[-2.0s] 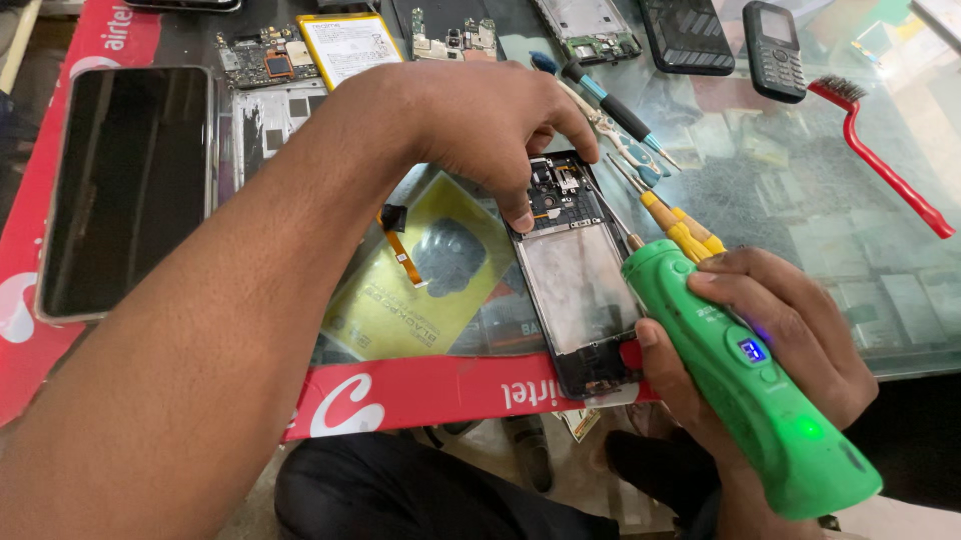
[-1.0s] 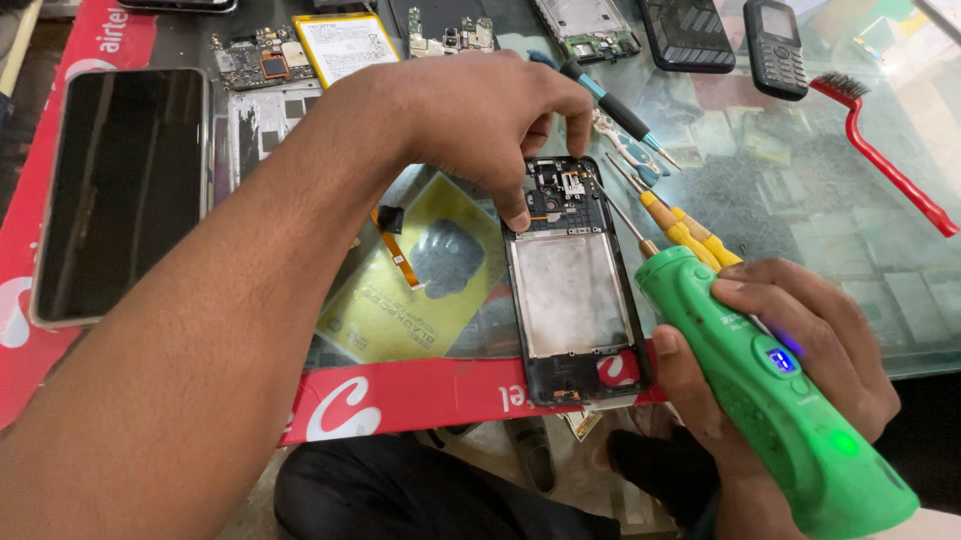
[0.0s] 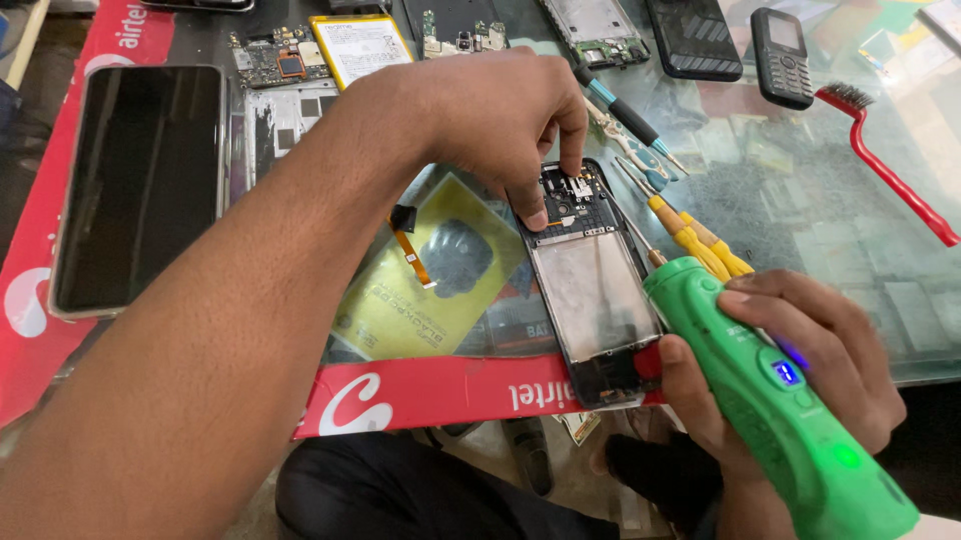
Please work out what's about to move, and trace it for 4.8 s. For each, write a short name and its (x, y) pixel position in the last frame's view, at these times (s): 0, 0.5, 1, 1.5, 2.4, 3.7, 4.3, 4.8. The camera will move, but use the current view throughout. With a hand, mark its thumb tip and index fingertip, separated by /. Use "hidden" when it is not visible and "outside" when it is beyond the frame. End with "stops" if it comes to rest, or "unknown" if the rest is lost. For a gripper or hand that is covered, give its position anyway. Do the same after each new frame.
green electric glue remover tool: (745, 364) (715, 385) (679, 371) (700, 371) (721, 366) (732, 362) (723, 363) (736, 361)
black phone frame with silver plate: (590, 283) (580, 301) (569, 295) (571, 296) (580, 299) stops
left hand: (527, 227)/(559, 172) (522, 250)/(555, 192) (516, 243)/(550, 193) (521, 247)/(560, 196) stops
right hand: (681, 332)/(742, 303) (651, 334)/(704, 313) (629, 334)/(678, 308) (648, 340)/(699, 315) (667, 330)/(722, 301) (676, 322)/(733, 289) (669, 326)/(728, 289) (676, 324)/(737, 291)

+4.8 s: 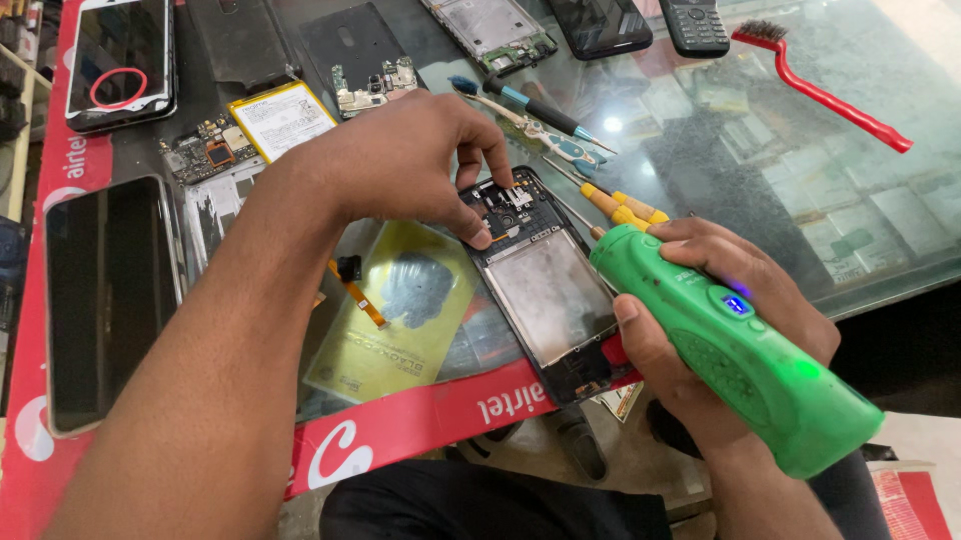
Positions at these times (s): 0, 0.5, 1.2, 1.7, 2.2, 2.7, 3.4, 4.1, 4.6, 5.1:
green electric glue remover tool: (695, 312) (694, 310) (686, 313) (684, 313) (686, 310) (687, 309) (666, 325) (774, 277) (704, 338) (658, 352)
left hand: (470, 250)/(496, 186) (474, 249)/(500, 187) (468, 250)/(497, 188) (469, 248)/(493, 187) (469, 248)/(493, 186) (470, 246)/(494, 184) (474, 251)/(523, 160) (442, 261)/(524, 160) (448, 264)/(528, 163) (452, 264)/(531, 160)
right hand: (629, 290)/(677, 241) (627, 291)/(675, 243) (623, 290)/(671, 236) (620, 293)/(667, 241) (622, 290)/(670, 241) (623, 289)/(670, 240) (613, 303)/(659, 265) (784, 287)/(764, 248) (664, 341)/(681, 273) (611, 378)/(631, 300)

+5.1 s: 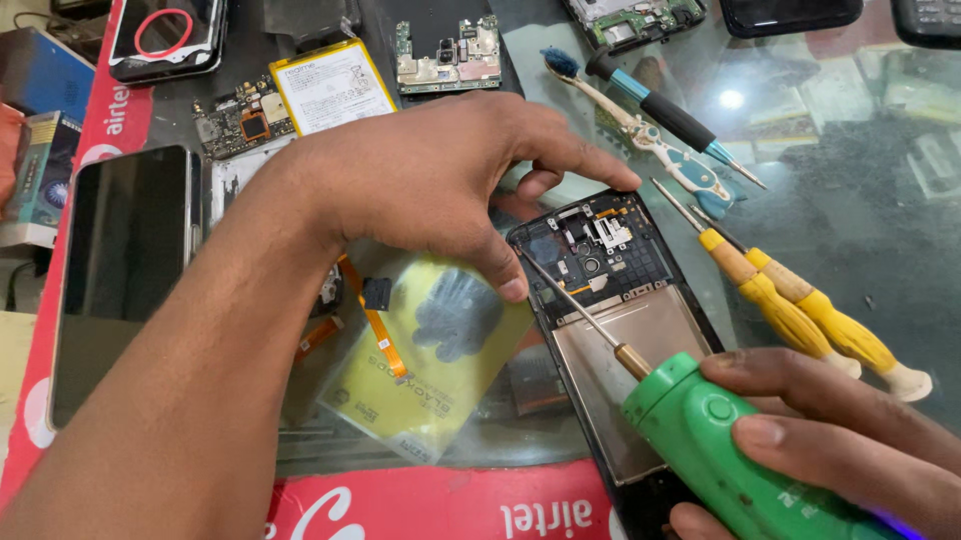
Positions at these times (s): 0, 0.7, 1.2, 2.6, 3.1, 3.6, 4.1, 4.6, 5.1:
green electric glue remover tool: (773, 495) (790, 492) (768, 494) (820, 521) (833, 524) (839, 527) (832, 529) (848, 536) (853, 529)
right hand: (690, 492)/(749, 415) (671, 493)/(715, 407) (674, 511)/(726, 429) (840, 475)/(791, 433) (857, 483)/(803, 453) (851, 481)/(799, 449) (866, 493)/(805, 455) (870, 487)/(808, 454) (871, 482)/(809, 449)

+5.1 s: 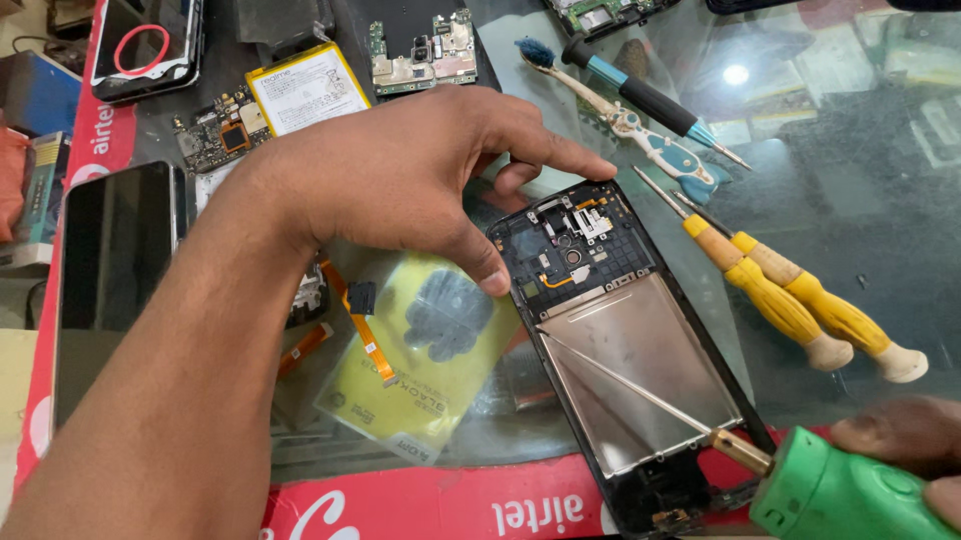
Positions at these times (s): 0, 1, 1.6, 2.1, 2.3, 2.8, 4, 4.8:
green electric glue remover tool: (871, 516) (858, 515) (847, 513) (840, 501) (840, 511) (832, 503) (833, 493) (842, 500)
black phone frame with silver plate: (631, 354) (621, 355) (618, 357) stops
right hand: (887, 467)/(823, 435) (882, 463)/(812, 436) (882, 464)/(816, 434) (848, 452)/(791, 414) (843, 452)/(787, 415) (831, 446)/(779, 414) (818, 422)/(774, 405) (812, 430)/(770, 399)

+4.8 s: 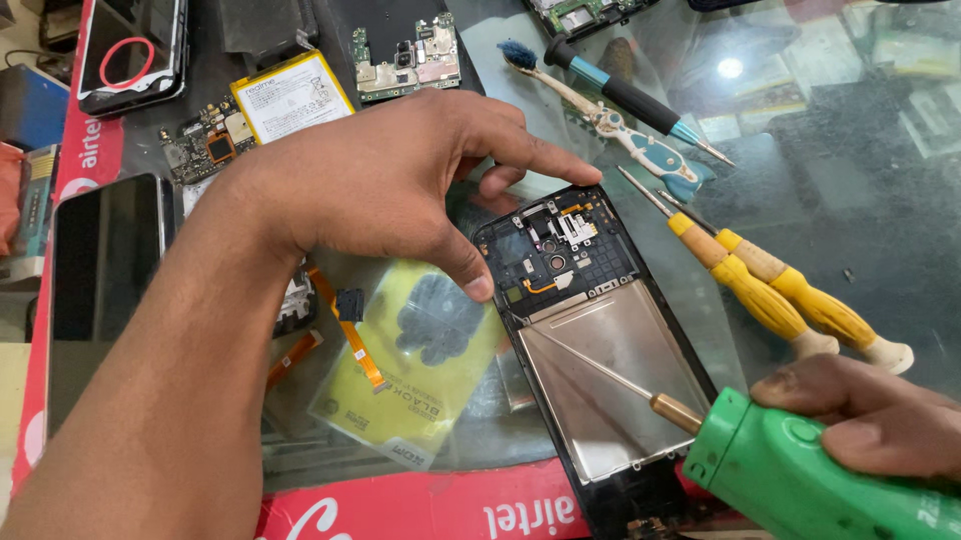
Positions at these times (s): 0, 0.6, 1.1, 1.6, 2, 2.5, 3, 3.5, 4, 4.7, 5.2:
green electric glue remover tool: (841, 492) (835, 496) (823, 485) (832, 471) (867, 445) (884, 414) (884, 436) (907, 440) (916, 463) outside outside
black phone frame with silver plate: (602, 359) (601, 358) (599, 357) (596, 358) (600, 337) (583, 314) (578, 319) (573, 318) (578, 319) (579, 316) (563, 332)
left hand: (478, 305)/(601, 182) (485, 306)/(611, 181) (472, 303)/(591, 183) (483, 303)/(613, 178) (464, 287)/(590, 163) (460, 261)/(583, 153) (456, 268)/(580, 156) (454, 265)/(563, 156) (457, 268)/(563, 154) (446, 269)/(562, 156) (467, 304)/(581, 164)
right hand: (809, 423)/(767, 393) (807, 424)/(766, 396) (798, 422)/(755, 389) (779, 455)/(773, 384) (787, 448)/(833, 348) (785, 413)/(836, 334) (775, 429)/(819, 351) (807, 433)/(851, 361) (827, 473)/(870, 387) outside/(861, 449) outside/(774, 498)

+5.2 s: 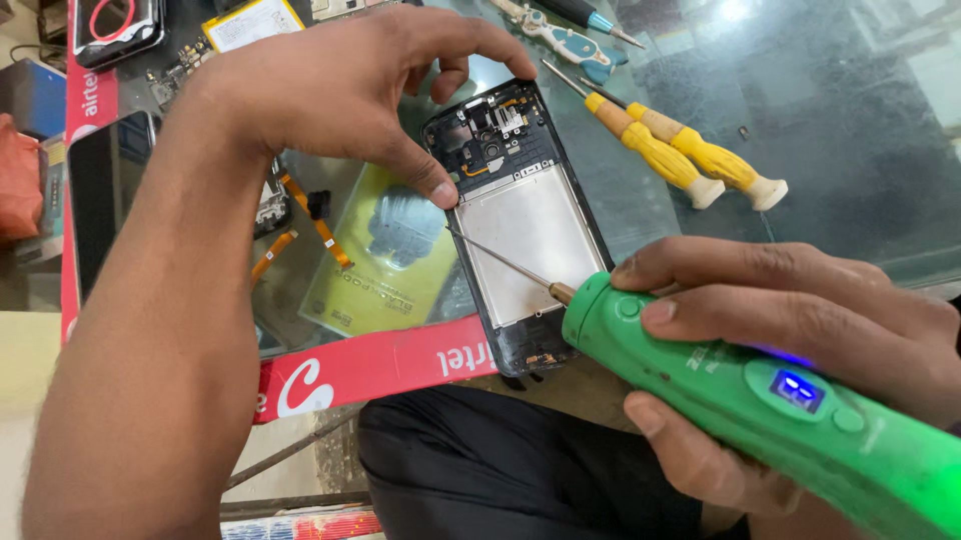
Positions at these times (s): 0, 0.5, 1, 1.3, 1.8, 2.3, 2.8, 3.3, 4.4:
green electric glue remover tool: (728, 387) (761, 364) (812, 233) (808, 200) (835, 194) (835, 245) (858, 205) (960, 177) (898, 69)
black phone frame with silver plate: (521, 231) (533, 225) (543, 220) (549, 220) (570, 203) (572, 203) (573, 202) (558, 208) (527, 210)
left hand: (434, 211)/(524, 71) (439, 208)/(516, 77) (441, 204)/(521, 66) (444, 198)/(528, 58) (471, 187)/(549, 41) (471, 188)/(545, 42) (471, 188)/(550, 47) (459, 191)/(544, 50) (507, 216)/(498, 204)
right hand: (622, 393)/(651, 294) (674, 387)/(707, 295) (759, 227)/(755, 186) (748, 214)/(734, 161) (817, 240)/(797, 178) (798, 285)/(814, 212) (830, 242)/(825, 182) outside/(895, 175) (935, 12)/outside

